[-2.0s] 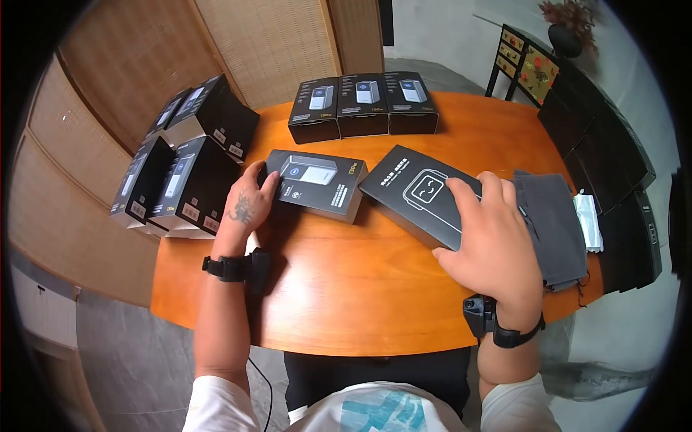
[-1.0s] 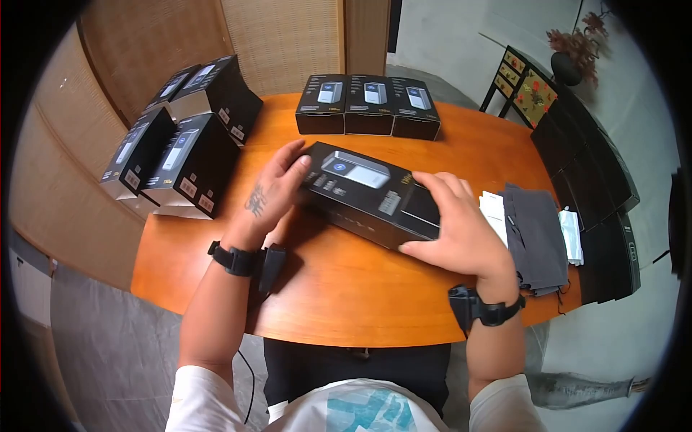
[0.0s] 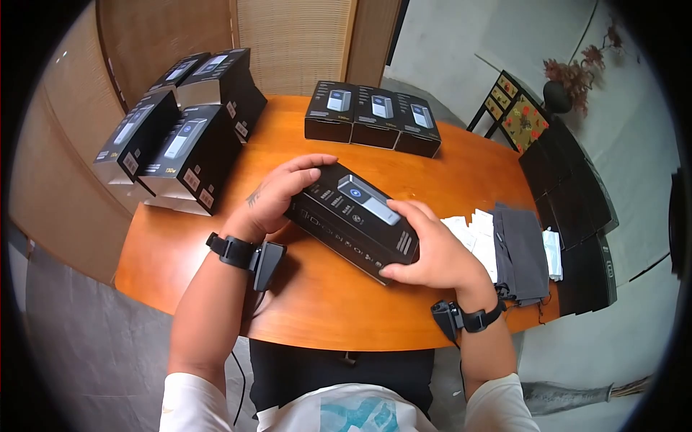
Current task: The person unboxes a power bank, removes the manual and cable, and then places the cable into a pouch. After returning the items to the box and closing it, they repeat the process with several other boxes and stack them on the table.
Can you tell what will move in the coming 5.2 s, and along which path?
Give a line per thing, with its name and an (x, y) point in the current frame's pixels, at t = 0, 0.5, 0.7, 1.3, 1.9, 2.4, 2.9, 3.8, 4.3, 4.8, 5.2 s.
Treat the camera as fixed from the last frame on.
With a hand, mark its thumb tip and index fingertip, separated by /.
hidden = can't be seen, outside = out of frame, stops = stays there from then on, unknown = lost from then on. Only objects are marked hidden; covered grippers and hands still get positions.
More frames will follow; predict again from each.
black printed power bank box sleeve: (353, 219) (465, 109) (461, 130) (452, 132) stops
black inner box with smiley drawing: (584, 197) (584, 197) (584, 197) (584, 197) (584, 197) (584, 197) (597, 201) (364, 198) (363, 199) (367, 209) (362, 239)
left hand: (312, 165)/(333, 162) (301, 150)/(321, 161) (308, 151)/(325, 164) (310, 154)/(325, 167) (314, 158)/(328, 170) (319, 170)/(325, 175) (318, 173)/(325, 176) (327, 189)/(328, 148) (343, 195)/(327, 140) (334, 175)/(322, 155) (328, 169)/(339, 173)
right hand: (386, 270)/(393, 204) (484, 114)/(490, 115) (466, 132)/(489, 134) (451, 160)/(458, 133) (469, 153)/(469, 128) (534, 255)/(534, 223) (599, 207)/(611, 206) (372, 245)/(392, 196) (370, 248)/(398, 196) (408, 252)/(431, 183) (372, 254)/(377, 237)

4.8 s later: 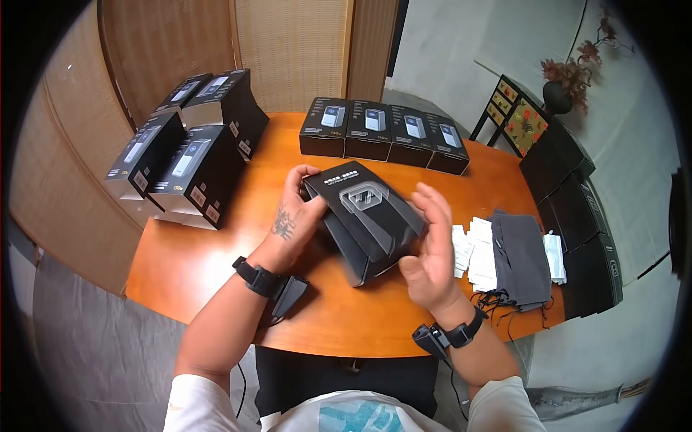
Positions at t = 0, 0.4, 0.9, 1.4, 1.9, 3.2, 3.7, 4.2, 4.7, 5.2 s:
black inner box with smiley drawing: (364, 221) (360, 250) (363, 248) (342, 243) (337, 238) (368, 258) stops
small white paper card: hidden hidden hidden hidden (452, 244) (391, 262) (366, 272) (362, 274) (362, 274) hidden
white folded manual: hidden hidden hidden hidden hidden (479, 250) (479, 250) (481, 251) (483, 254) (367, 248)
gray drawstring pouch: (521, 257) (521, 257) (521, 257) (521, 257) (521, 257) (521, 257) (521, 257) (521, 257) (507, 254) (520, 260)
left hand: (330, 190)/(319, 171) (325, 184)/(336, 188) (311, 183)/(302, 173) (322, 215)/(334, 188) (289, 210)/(306, 188) (343, 220)/(340, 193) stops
right hand: (395, 262)/(419, 195) (366, 264)/(371, 248) (396, 233)/(401, 230) (384, 247)/(390, 240) (466, 253)/(470, 235) (397, 241)/(396, 236) (364, 256)/(368, 252) (495, 271)/(492, 260) (512, 241)/(509, 230) (386, 282)/(377, 275)

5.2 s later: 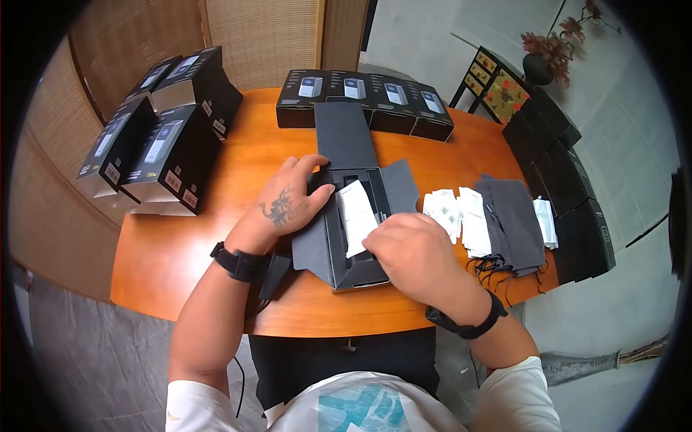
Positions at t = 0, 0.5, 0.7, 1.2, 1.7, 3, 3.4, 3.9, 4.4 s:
black inner box with smiley drawing: (357, 229) (360, 232) (360, 233) (376, 232) (375, 232) (365, 236) (375, 258) stops
white folded manual: (357, 218) (358, 229) (360, 228) (371, 227) (369, 221) (367, 251) stops
gray drawstring pouch: (511, 222) (511, 222) (511, 222) (511, 221) (510, 219) (547, 197) (335, 164) (339, 195) (339, 186)
left hand: (326, 187)/(321, 160) (329, 193)/(328, 165) (329, 193)/(329, 164) (357, 253)/(374, 235) (354, 259)/(377, 248) (357, 221)/(364, 213) (322, 204)/(358, 172) (322, 182)/(334, 152) (325, 172)/(330, 151)
right hand: (381, 253)/(371, 246) (391, 260)/(381, 248) (445, 250)/(440, 237) (528, 267)/(521, 241) (527, 268)/(521, 243) (577, 217)/(575, 202) (401, 224)/(383, 208) (469, 240)/(464, 232) (543, 235)/(552, 231)

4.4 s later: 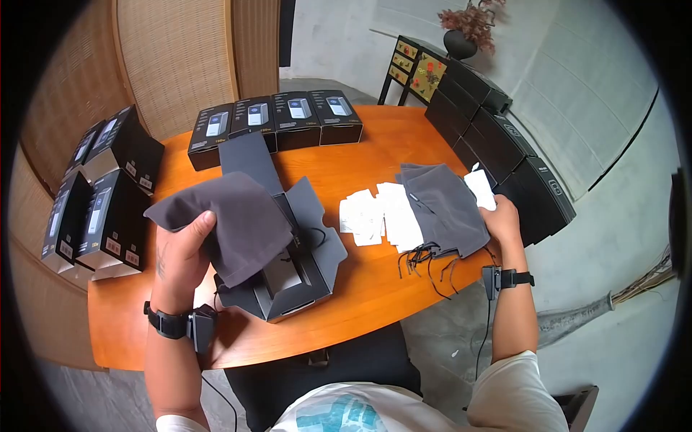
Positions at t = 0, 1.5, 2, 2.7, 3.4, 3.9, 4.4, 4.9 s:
gray drawstring pouch: (232, 221) (209, 207) (206, 218) (210, 224) (209, 207) (178, 187) (185, 185) (190, 184)
cable in white wrapper: (480, 189) (261, 229) (254, 209) (232, 209) (246, 218) (265, 219) stops
left hand: (209, 216)/(215, 193) (244, 228)/(247, 207) (250, 242)/(248, 199) (206, 210)/(216, 189) (219, 215)/(222, 191) (173, 197)/(179, 170) (195, 201)/(176, 167) (219, 210)/(188, 165)
right hand: (483, 208)/(493, 200) (254, 264)/(247, 235) (264, 250)/(243, 195) (268, 251)/(243, 231) (269, 236)/(260, 229) (289, 220)/(277, 214) stops

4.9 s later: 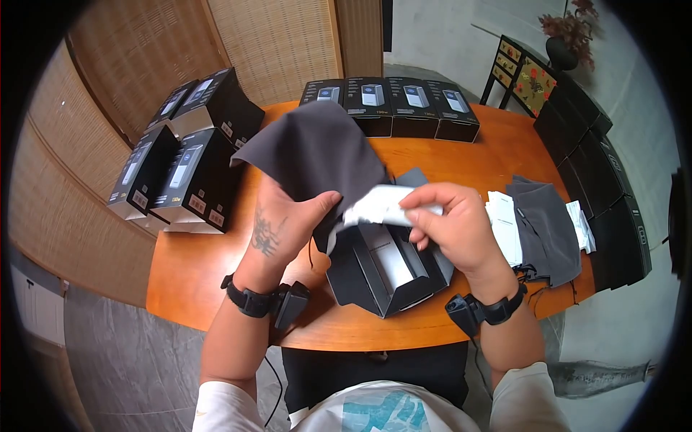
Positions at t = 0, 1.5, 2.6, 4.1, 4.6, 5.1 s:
gray drawstring pouch: (314, 157) (385, 184) (478, 160) (378, 202) (380, 189) (404, 205)
cable in white wrapper: (386, 206) (427, 227) hidden hidden hidden hidden
left hand: (337, 190)/(304, 135) (404, 216)/(404, 167) (505, 139)/(484, 123) (343, 140)/(361, 134) (339, 203)/(363, 171) (339, 204)/(348, 194)
right hand: (409, 212)/(398, 205) (426, 217)/(428, 195) (478, 212)/(508, 146) (441, 223)/(422, 212) (394, 235)/(390, 184) (415, 209)/(413, 175)

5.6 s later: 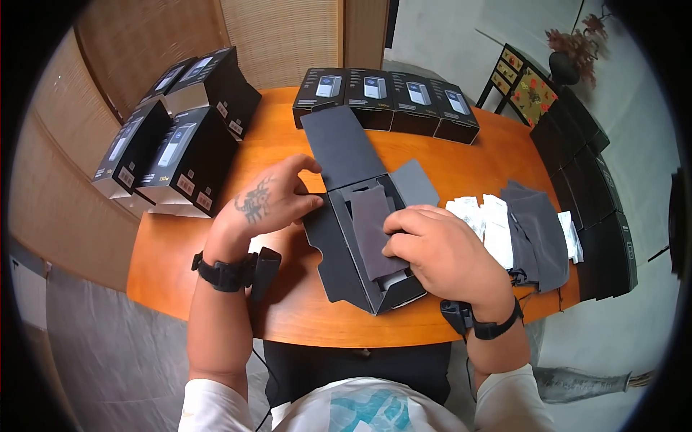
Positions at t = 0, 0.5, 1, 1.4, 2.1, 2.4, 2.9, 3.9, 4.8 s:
black inner box with smiley drawing: (375, 243) (370, 238) (386, 237) (378, 238) (375, 237) (374, 238) (363, 222) (354, 215) (404, 189)
gray drawstring pouch: (375, 232) (367, 217) (382, 227) hidden hidden hidden hidden hidden hidden
black printed power bank box sleeve: (131, 146) (131, 146) (131, 146) (131, 146) (131, 146) (131, 146) (131, 146) (152, 106) (327, 202)
left hand: (318, 200)/(315, 176) (318, 183)/(315, 169) (346, 202)/(336, 165) (342, 189)/(347, 155) (345, 193)/(351, 195) (352, 205)/(352, 195) (336, 199)/(323, 188) (154, 136)/(130, 103) (318, 154)/(299, 129)
right hand: (413, 252)/(401, 249) (377, 263)/(371, 253) (423, 195)/(417, 191) (389, 243)/(388, 233) (400, 298)/(375, 255) (400, 298)/(391, 260) (384, 289)/(399, 236) (383, 277)/(396, 218) (421, 246)/(440, 192)

